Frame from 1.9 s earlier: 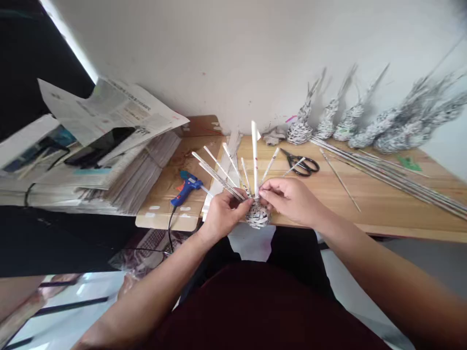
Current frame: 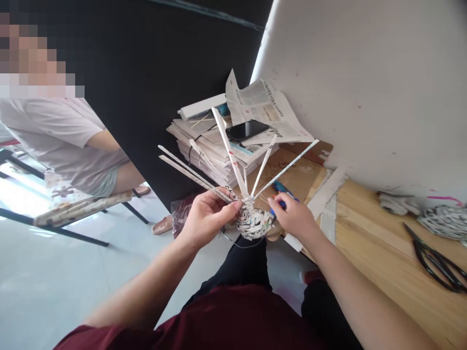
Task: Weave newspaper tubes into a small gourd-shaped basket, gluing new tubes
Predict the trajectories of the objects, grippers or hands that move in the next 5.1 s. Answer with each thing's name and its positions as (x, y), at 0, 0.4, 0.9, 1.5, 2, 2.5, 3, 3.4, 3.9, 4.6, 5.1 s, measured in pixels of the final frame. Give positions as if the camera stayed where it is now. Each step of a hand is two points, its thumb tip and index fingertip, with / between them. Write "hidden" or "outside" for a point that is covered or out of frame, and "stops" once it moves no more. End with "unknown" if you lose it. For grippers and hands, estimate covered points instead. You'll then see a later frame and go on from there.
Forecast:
woven newspaper gourd basket with spokes: (253, 218) (237, 222) (251, 271) (280, 303) (280, 303) (281, 305) (277, 303) (273, 299) (247, 267) (236, 265) (266, 280)
blue hot glue gun: (280, 198) (308, 201) (376, 331) outside outside outside outside outside (363, 271) (284, 203) (281, 207)
left hand: (247, 202)/(237, 204) (225, 205)/(221, 204) (243, 247)/(240, 239) (277, 278)/(264, 262) (277, 276)/(265, 263) (272, 274)/(262, 265) (269, 276)/(262, 270) (263, 274)/(256, 265) (235, 246)/(230, 240) (229, 245)/(224, 239) (263, 262)/(254, 253)
right hand: (270, 200)/(274, 208) (299, 223)/(305, 218) outside/(323, 334) outside outside/(335, 342) outside/(341, 344) outside outside (343, 279)/(336, 292) (280, 206)/(278, 205) (282, 237)/(282, 233)

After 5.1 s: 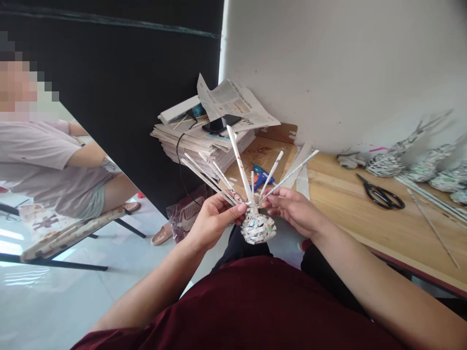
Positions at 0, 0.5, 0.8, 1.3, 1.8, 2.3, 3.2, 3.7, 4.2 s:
woven newspaper gourd basket with spokes: (257, 225) (285, 262) (293, 274) (293, 278) (292, 280) stops
left hand: (249, 206)/(244, 207) (280, 234)/(273, 230) (291, 248)/(283, 241) (296, 260)/(286, 246) (298, 267)/(288, 247) (298, 266)/(284, 248) (291, 254)/(282, 249) (289, 253)/(282, 245) (293, 262)/(284, 250)
right hand: (264, 196)/(264, 194) (290, 224)/(288, 229) (291, 233)/(294, 239) (294, 238)/(300, 247) (291, 241)/(298, 250) (294, 254)/(297, 257) (295, 259)/(298, 257) (294, 260)/(297, 259) (293, 256)/(291, 256)

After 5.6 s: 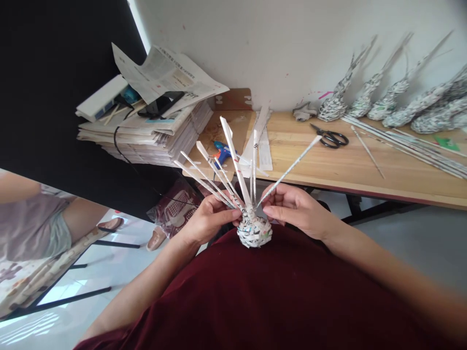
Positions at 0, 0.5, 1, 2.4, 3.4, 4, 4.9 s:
woven newspaper gourd basket with spokes: (253, 227) (273, 198) (288, 189) (286, 191) (286, 194) (285, 193) (291, 181)
left hand: (244, 213)/(241, 209) (265, 196)/(262, 187) (271, 197)/(265, 185) (283, 186)/(275, 174) (275, 190)/(279, 186) (271, 190)/(275, 185) (277, 184)/(283, 171)
right hand: (262, 213)/(262, 204) (267, 212)/(262, 186) (281, 205)/(284, 176) (287, 191)/(279, 178) (286, 192)/(278, 175) (284, 193)/(276, 180) (288, 186)/(283, 172)

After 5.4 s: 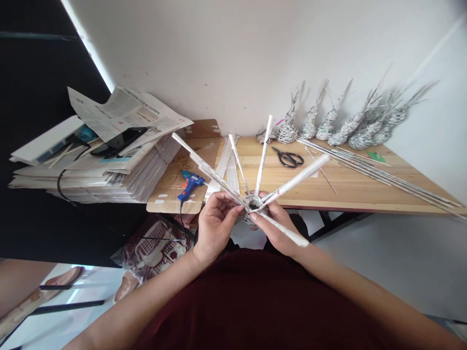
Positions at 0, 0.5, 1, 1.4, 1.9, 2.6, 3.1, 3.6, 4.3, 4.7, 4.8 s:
woven newspaper gourd basket with spokes: (252, 208) (257, 199) (257, 188) (257, 185) (257, 185) (258, 187) (260, 187) (262, 189) stops
left hand: (244, 206)/(235, 200) (247, 196)/(238, 192) (246, 187)/(246, 184) (250, 192)/(250, 178) (250, 178)/(247, 177) (253, 178)/(248, 177) (254, 177)/(250, 181) (254, 181)/(250, 181) (255, 182)/(253, 181) (257, 186)/(256, 184) (257, 185)/(257, 184)
right hand: (250, 212)/(247, 201) (251, 206)/(251, 191) (251, 193)/(252, 180) (252, 188)/(252, 178) (251, 193)/(252, 178) (260, 183)/(263, 178) (258, 187)/(262, 183) (261, 189)/(261, 184) stops

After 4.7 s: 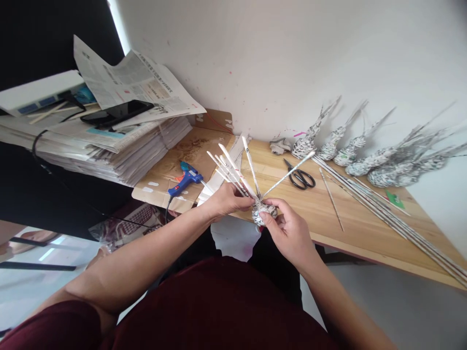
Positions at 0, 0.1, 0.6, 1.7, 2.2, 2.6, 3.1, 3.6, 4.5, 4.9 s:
left hand: (258, 203)/(257, 200) (258, 202)/(259, 199) (258, 204)/(261, 201) (264, 192)/(258, 195) (261, 192)/(257, 194) (260, 191)/(256, 193) (260, 192)/(257, 194) (259, 192)/(255, 194) (257, 191)/(254, 195) (254, 188)/(251, 191)
right hand: (261, 211)/(263, 204) (263, 210)/(266, 202) (263, 203)/(263, 199) (262, 201)/(263, 201) (261, 200)/(263, 201) (260, 200)/(263, 200) (260, 202)/(262, 201) (257, 203)/(261, 200) (258, 199)/(262, 198) (258, 198)/(258, 198)

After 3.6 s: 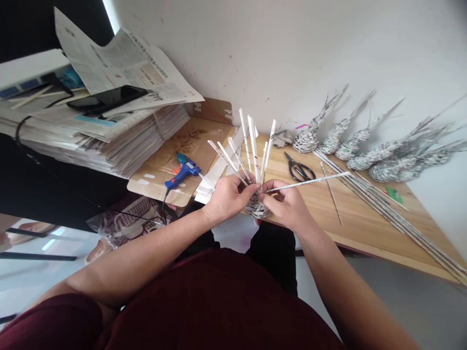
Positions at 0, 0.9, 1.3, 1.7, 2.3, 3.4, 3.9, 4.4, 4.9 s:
left hand: (258, 185)/(255, 187) (257, 184)/(254, 188) (254, 181)/(251, 184) (253, 182)/(252, 185) (255, 180)/(255, 175) (253, 192)/(252, 193) (245, 195)/(249, 195) (245, 195)/(248, 197) (245, 196)/(253, 191)

